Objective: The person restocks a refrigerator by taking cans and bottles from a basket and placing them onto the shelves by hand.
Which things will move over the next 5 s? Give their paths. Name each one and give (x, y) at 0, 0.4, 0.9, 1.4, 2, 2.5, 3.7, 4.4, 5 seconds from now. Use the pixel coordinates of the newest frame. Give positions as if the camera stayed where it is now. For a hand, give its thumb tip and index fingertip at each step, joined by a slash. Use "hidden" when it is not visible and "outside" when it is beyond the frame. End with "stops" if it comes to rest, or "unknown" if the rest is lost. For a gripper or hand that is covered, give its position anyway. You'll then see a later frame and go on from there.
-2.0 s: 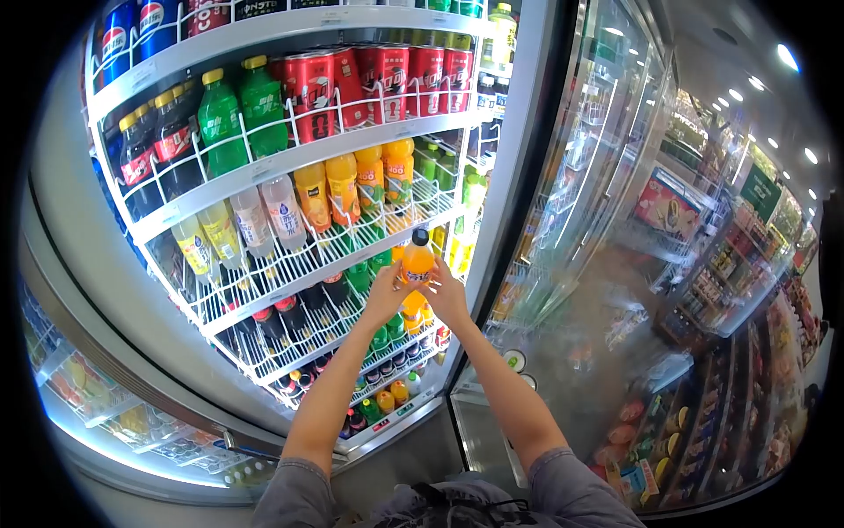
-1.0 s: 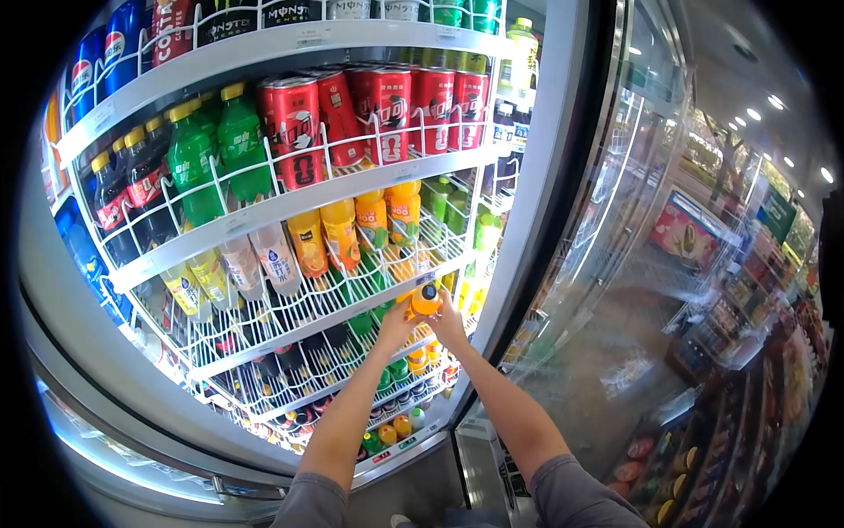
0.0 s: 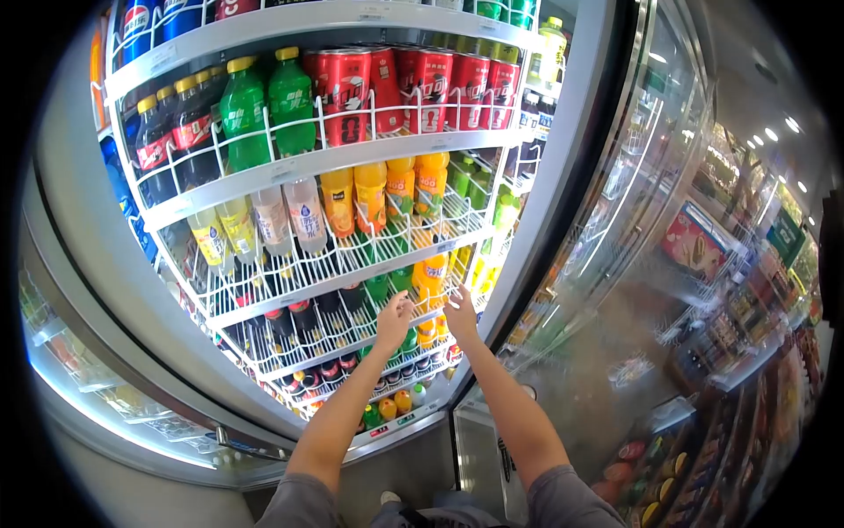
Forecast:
orange Fanta bottle: hidden hidden outside outside outside outside outside outside (296, 475)
left hand: (411, 304)/(405, 293) (393, 367)/(390, 357) (362, 458)/(358, 445) outside/(308, 523) outside outside outside outside (296, 512)/(271, 478)
right hand: (445, 304)/(460, 283) (419, 356)/(432, 336) (391, 430)/(388, 410) (344, 517)/(329, 492) outside outside outside outside (310, 511)/(293, 467)

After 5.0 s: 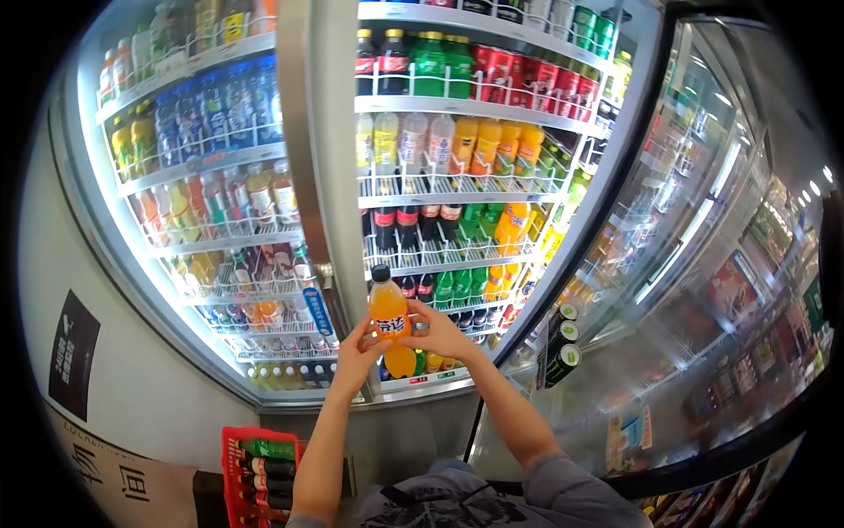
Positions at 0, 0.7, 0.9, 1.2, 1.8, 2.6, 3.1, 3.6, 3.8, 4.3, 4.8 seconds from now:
orange Fanta bottle: (390, 322) (532, 283) (547, 281) (555, 283) (545, 256) (548, 224) (543, 222) (537, 223) (535, 219) (534, 226) (534, 226)
left hand: (387, 344)/(372, 315) (543, 286)/(534, 270) (558, 282)/(550, 268) (567, 282)/(559, 270) (551, 259)/(545, 247) (551, 228)/(547, 209) (547, 225)/(542, 208) (542, 226)/(532, 209) (545, 220)/(532, 210) (533, 246)/(529, 237) (504, 274)/(504, 265)
right hand: (401, 344)/(399, 305) (544, 291)/(557, 270) (561, 289)/(576, 269) (572, 291)/(582, 271) (556, 258)/(571, 244) (559, 237)/(562, 219) (550, 228)/(555, 213) (544, 227)/(552, 216) (544, 222)/(550, 215) (544, 231)/(550, 224) (516, 271)/(518, 263)

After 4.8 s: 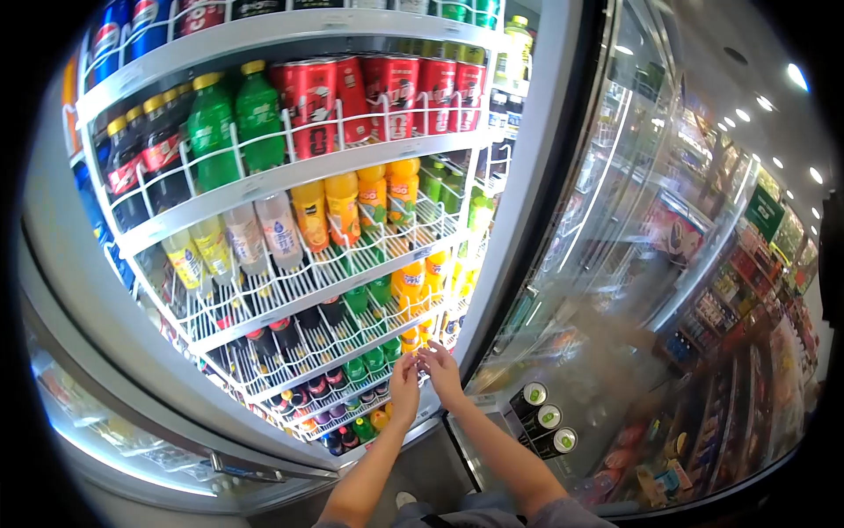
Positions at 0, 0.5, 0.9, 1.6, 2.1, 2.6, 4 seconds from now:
left hand: (412, 368)/(409, 353) (375, 441)/(371, 428) (331, 526)/(323, 514) outside outside outside outside
right hand: (426, 357)/(427, 343) (393, 431)/(384, 416) (349, 504)/(335, 490) outside outside outside outside

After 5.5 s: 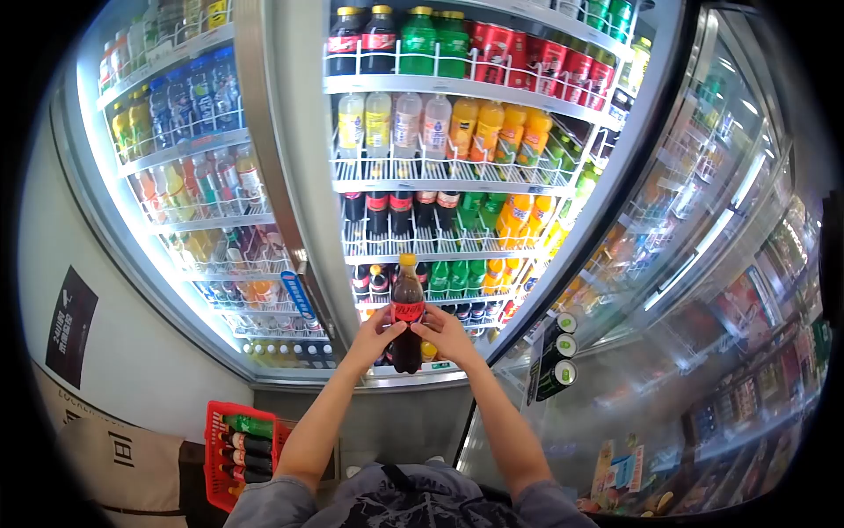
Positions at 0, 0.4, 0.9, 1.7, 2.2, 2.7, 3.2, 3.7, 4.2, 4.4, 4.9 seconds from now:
red-label cola bottle with yellow cap: (407, 314) (446, 316) (411, 265) (410, 213) (407, 213) (402, 218) stops
left hand: (404, 324)/(396, 306) (447, 328)/(439, 305) (405, 278)/(397, 263) (403, 227)/(395, 205) (400, 224)/(393, 213) (395, 244)/(383, 233) (391, 313)/(386, 298) (348, 320)/(342, 306) (310, 410)/(303, 399) (274, 413)/(269, 401) (199, 459)/(196, 450)
right hand: (415, 326)/(419, 303) (453, 328)/(458, 306) (413, 281)/(426, 259) (408, 227)/(423, 206) (405, 225)/(416, 207) (412, 237)/(426, 217) (401, 295)/(415, 277) (380, 312)/(384, 293) (346, 380)/(340, 364) (314, 393)/(304, 376) (213, 427)/(208, 415)

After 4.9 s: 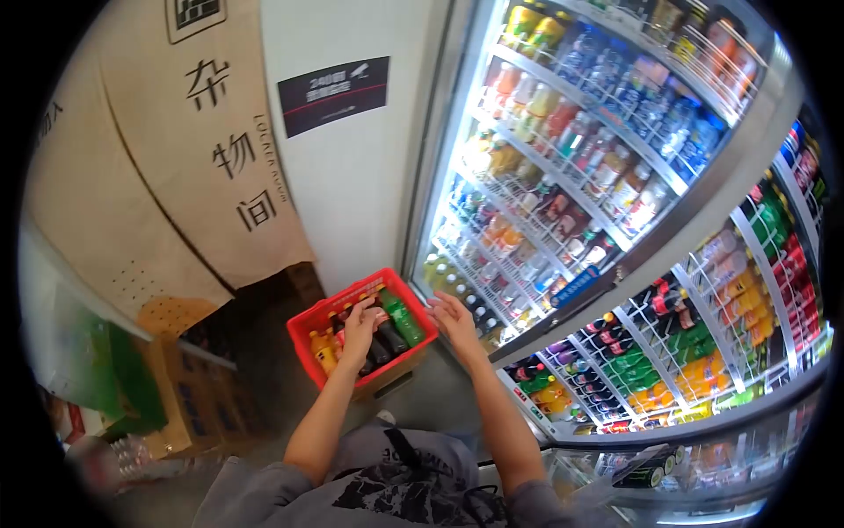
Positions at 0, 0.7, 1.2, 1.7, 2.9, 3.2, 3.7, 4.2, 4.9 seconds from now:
red-label cola bottle with yellow cap: (346, 341) (346, 341) (346, 341) (344, 340) (507, 308) (585, 332) (644, 357) (669, 360) (674, 304)
left hand: (372, 309)/(373, 300) (318, 349)/(318, 343) (342, 354)/(341, 349) (348, 345)/(343, 345) (498, 328)/(498, 304) (575, 348)/(577, 326) (636, 357)/(635, 344) (663, 361)/(660, 349) (662, 309)/(661, 294)
right hand: (437, 309)/(436, 294) (354, 324)/(351, 319) (357, 346)/(359, 341) (352, 347)/(356, 341) (511, 319)/(513, 302) (584, 346)/(591, 326) (643, 366)/(652, 356) (666, 367)/(673, 360) (664, 316)/(680, 309)

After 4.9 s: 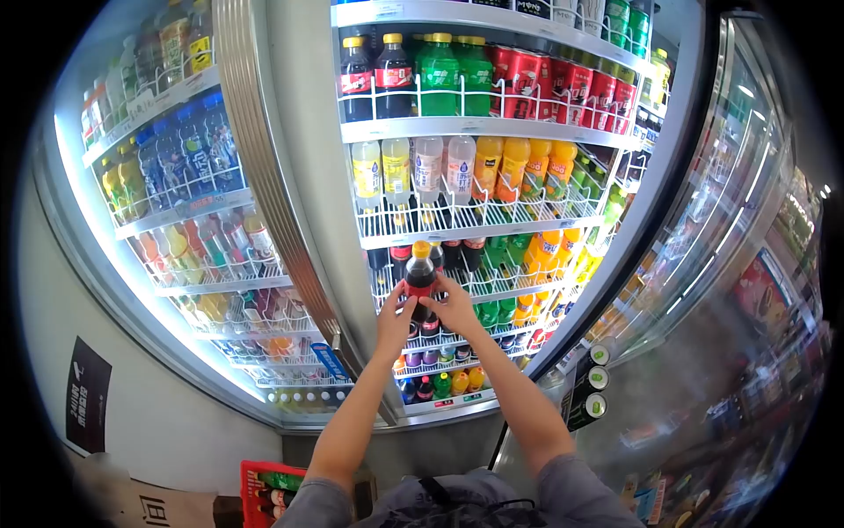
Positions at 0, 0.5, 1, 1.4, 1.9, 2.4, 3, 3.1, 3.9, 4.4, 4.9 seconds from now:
red-label cola bottle with yellow cap: (421, 281) (410, 263) (407, 264) (405, 267) (403, 273) (403, 273) (403, 273) (403, 273) (403, 273) hidden hidden
left hand: (414, 299)/(403, 283) (400, 283)/(391, 265) (403, 283)/(393, 268) (411, 296)/(393, 277) (424, 359)/(415, 338) (400, 412)/(386, 393) (341, 499)/(327, 486) (321, 505)/(308, 491) outside outside (290, 523)/(292, 520)
right hand: (422, 302)/(436, 271) (411, 280)/(419, 255) (409, 277)/(423, 253) (418, 286)/(422, 266) (434, 349)/(430, 341) (415, 393)/(407, 385) (353, 473)/(344, 467) (328, 480)/(320, 475) (264, 514)/(260, 512) (287, 515)/(284, 510) (291, 519)/(294, 514)

